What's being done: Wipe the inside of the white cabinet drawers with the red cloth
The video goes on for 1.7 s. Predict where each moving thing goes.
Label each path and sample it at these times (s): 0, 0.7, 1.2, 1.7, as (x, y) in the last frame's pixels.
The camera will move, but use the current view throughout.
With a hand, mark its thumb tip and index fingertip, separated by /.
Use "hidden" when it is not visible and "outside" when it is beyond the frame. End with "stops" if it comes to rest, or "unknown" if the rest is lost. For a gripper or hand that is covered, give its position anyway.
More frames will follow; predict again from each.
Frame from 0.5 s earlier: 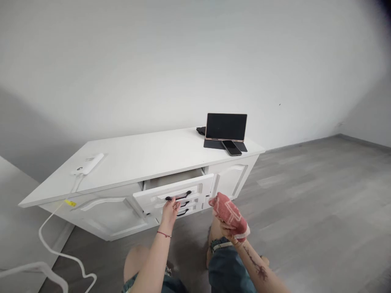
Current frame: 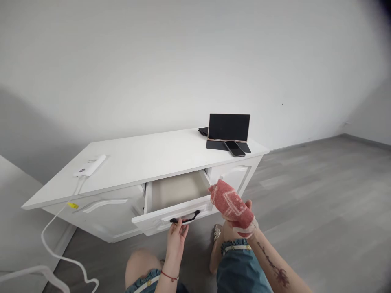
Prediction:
red patterned cloth: hidden (181, 204) (165, 216) (162, 221)
white drawer with black handle: (182, 212) (185, 229) stops
left hand: (182, 220)/(179, 221) (185, 236)/(182, 237) stops

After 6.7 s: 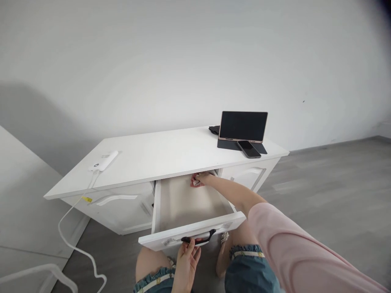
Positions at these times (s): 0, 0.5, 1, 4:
red patterned cloth: hidden hidden (222, 194) (186, 221)
white drawer with black handle: (195, 232) (195, 233) (193, 222) (194, 214)
left hand: (195, 240)/(189, 241) (196, 239)/(191, 241) (194, 226)/(189, 229) (189, 228)/(185, 220)

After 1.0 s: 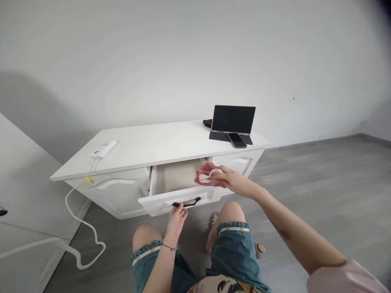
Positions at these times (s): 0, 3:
red patterned cloth: (208, 175) (177, 198)
right hand: (220, 180)/(208, 179) (178, 199)/(177, 193)

